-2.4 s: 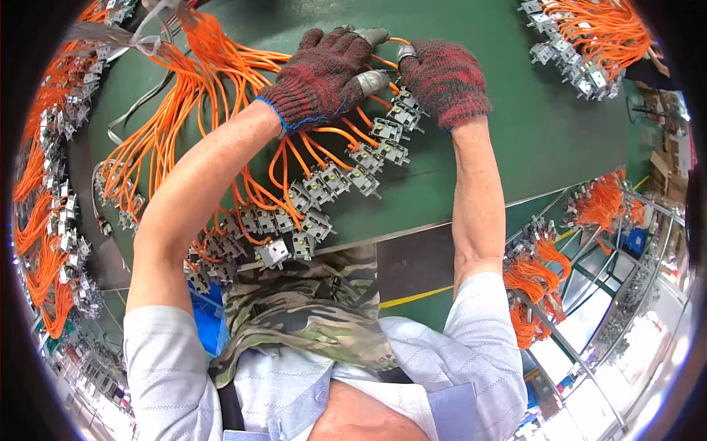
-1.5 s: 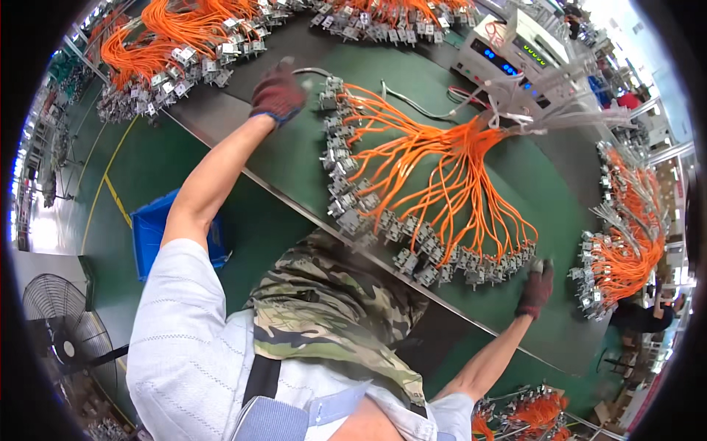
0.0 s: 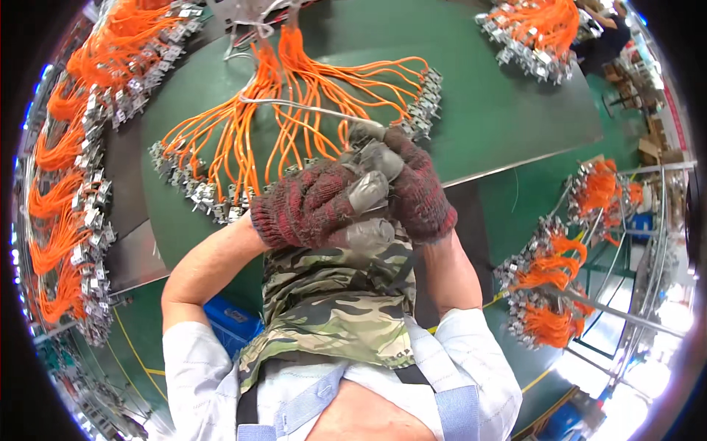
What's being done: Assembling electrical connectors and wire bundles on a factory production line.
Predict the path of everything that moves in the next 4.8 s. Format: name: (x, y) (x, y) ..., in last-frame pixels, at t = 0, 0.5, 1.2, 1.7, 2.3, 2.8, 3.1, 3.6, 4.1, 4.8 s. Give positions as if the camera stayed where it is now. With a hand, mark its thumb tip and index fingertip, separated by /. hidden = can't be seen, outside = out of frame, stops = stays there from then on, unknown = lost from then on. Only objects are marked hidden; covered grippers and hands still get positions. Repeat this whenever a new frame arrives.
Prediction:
test probe with grey cable: (370, 138) (497, 64) (454, 70) (457, 72) (459, 80) (457, 86) (456, 94) (458, 97) (456, 97) (446, 99)
left hand: (356, 230)/(378, 184) (411, 119)/(418, 89) (405, 78)/(398, 68) stops
right hand: (369, 156)/(358, 129) (499, 69)/(501, 51) (450, 63)/(452, 60) (447, 68)/(452, 63) (447, 76)/(451, 71) (446, 82)/(451, 77) (443, 89)/(448, 83) (445, 89)/(453, 85) (444, 89)/(448, 84) (436, 95)/(440, 86)

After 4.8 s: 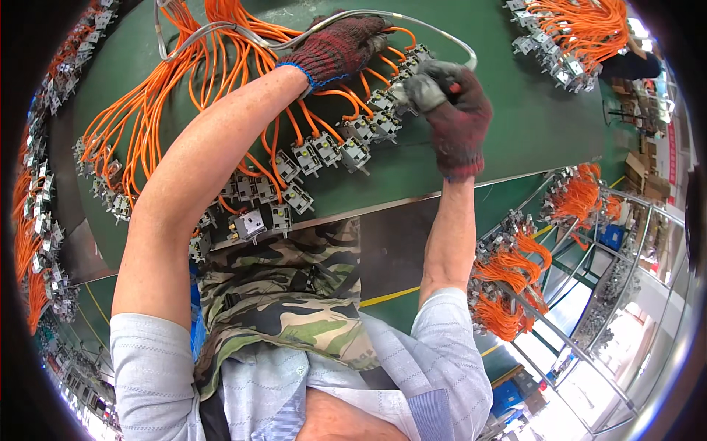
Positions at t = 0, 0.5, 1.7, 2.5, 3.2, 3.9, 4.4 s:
orange wire bundle with metal connectors: (243, 88) (244, 86) (236, 90) (231, 92) stops
test probe with grey cable: (433, 88) (435, 115) (429, 101) (416, 122) (394, 140) (365, 147) (358, 149)
left hand: (386, 41)/(388, 27) (385, 40)/(389, 24) (368, 92)/(360, 40) (369, 89)/(361, 44) (371, 89)/(360, 53) (373, 90)/(365, 48) (365, 83)/(364, 50)
right hand: (418, 81)/(429, 68) (425, 106)/(436, 93) (415, 98)/(423, 89) (398, 108)/(410, 98) (379, 129)/(394, 116) (350, 141)/(366, 129) (343, 142)/(363, 127)

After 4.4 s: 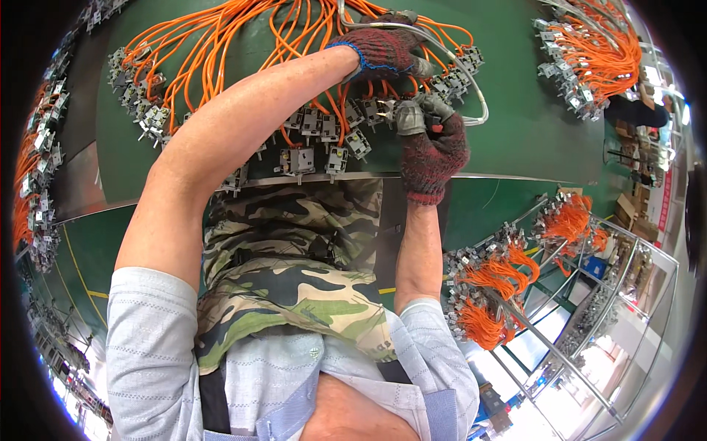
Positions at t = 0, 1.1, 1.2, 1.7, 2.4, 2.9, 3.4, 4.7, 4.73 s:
orange wire bundle with metal connectors: (293, 50) (279, 73) (279, 69) (308, 36) (305, 44) (302, 43) (295, 40) stops
test probe with grey cable: (415, 117) (400, 104) (401, 102) (464, 99) (443, 113) (430, 120) (423, 90) (408, 89) (406, 89)
left hand: (420, 68)/(421, 43) (252, 194)/(204, 139) (250, 178)/(207, 137) (288, 125)/(256, 83) (288, 134)/(252, 87) stops
right hand: (405, 107)/(422, 99) (383, 99)/(395, 85) (383, 96)/(397, 83) (464, 89)/(470, 85) (443, 104)/(452, 100) (423, 109)/(438, 108) (409, 77)/(429, 76) (396, 83)/(415, 68) (394, 84)/(413, 69)

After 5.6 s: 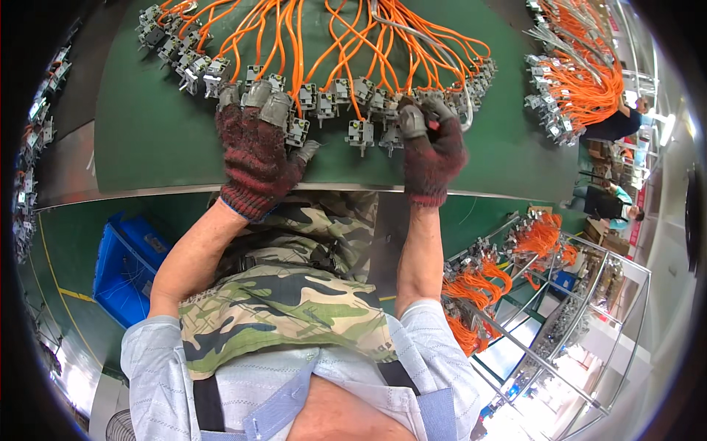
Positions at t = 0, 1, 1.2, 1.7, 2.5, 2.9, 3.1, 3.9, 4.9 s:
orange wire bundle with metal connectors: (326, 55) (322, 53) (323, 56) (325, 62) (321, 58) (317, 57) (313, 56) (310, 52) (314, 66)
test probe with grey cable: (418, 115) (391, 89) (391, 85) (401, 131) (377, 112) (371, 113) (372, 113) (349, 95) (343, 144)
left hand: (305, 143)/(285, 94) (306, 145)/(286, 97) (306, 146)/(286, 98) (307, 143)/(287, 94) (305, 142)/(281, 94) (302, 150)/(277, 101) (285, 145)/(278, 102) (249, 129)/(258, 97) (256, 150)/(248, 101)
right hand: (410, 110)/(424, 99) (381, 84)/(395, 72) (379, 84)/(391, 71) (398, 131)/(412, 116) (370, 114)/(382, 98) (363, 118)/(374, 102) (363, 115)/(375, 98) (338, 99)/(354, 82) (329, 149)/(351, 128)

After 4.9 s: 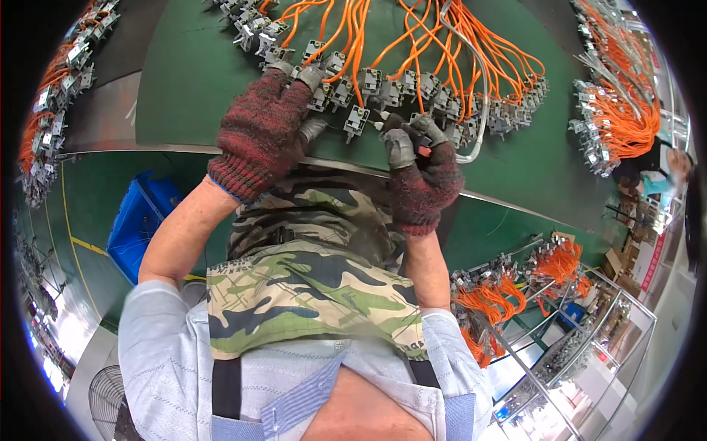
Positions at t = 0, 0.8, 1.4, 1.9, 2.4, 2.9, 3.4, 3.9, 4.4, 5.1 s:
orange wire bundle with metal connectors: (387, 53) (392, 53) (416, 66) (417, 61) (418, 57) (411, 43) (408, 41) (410, 42) stops
test probe with grey cable: (405, 132) (408, 137) (440, 150) (437, 139) (433, 133) (445, 72) (439, 71) (436, 67) (435, 68) (445, 77)
left hand: (315, 125)/(316, 74) (339, 120)/(338, 77) (377, 135)/(378, 89) (376, 134)/(380, 88) (374, 134)/(381, 86) (377, 136)/(382, 83) (366, 139)/(386, 90) (368, 137)/(382, 98) (372, 138)/(386, 91) (378, 137)/(386, 88)
right hand: (392, 135)/(415, 119) (402, 139)/(417, 129) (440, 152)/(452, 145) (429, 142)/(446, 134) (432, 135)/(446, 124) (437, 68)/(445, 62) (436, 65)/(441, 59) (431, 64)/(431, 56) (428, 65)/(430, 56) (444, 76)/(447, 65)

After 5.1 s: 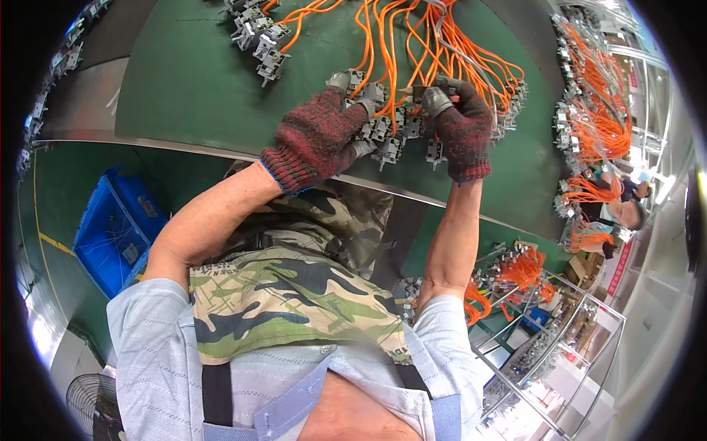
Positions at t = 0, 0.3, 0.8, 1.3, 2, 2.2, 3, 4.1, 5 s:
orange wire bundle with metal connectors: (407, 61) (407, 58) (407, 61) (405, 59) (409, 67) (406, 72) (435, 77) (431, 76) (433, 68)
test probe with grey cable: (431, 95) (426, 92) (423, 92) (422, 92) (447, 115) (410, 140) (456, 150) (444, 115) (446, 102)
left hand: (360, 147)/(374, 100) (361, 146)/(376, 97) (360, 145)/(373, 96) (358, 147)/(370, 99) (359, 146)/(373, 99) (361, 143)/(376, 97) (405, 143)/(415, 91) (394, 145)/(397, 88) (392, 145)/(395, 88)
right hand: (431, 94)/(433, 83) (426, 89)/(427, 80) (423, 92)/(425, 79) (425, 94)/(423, 80) (442, 108)/(449, 98) (412, 144)/(423, 131) (452, 150)/(461, 142) (429, 125)/(433, 110) (445, 105)/(451, 91)

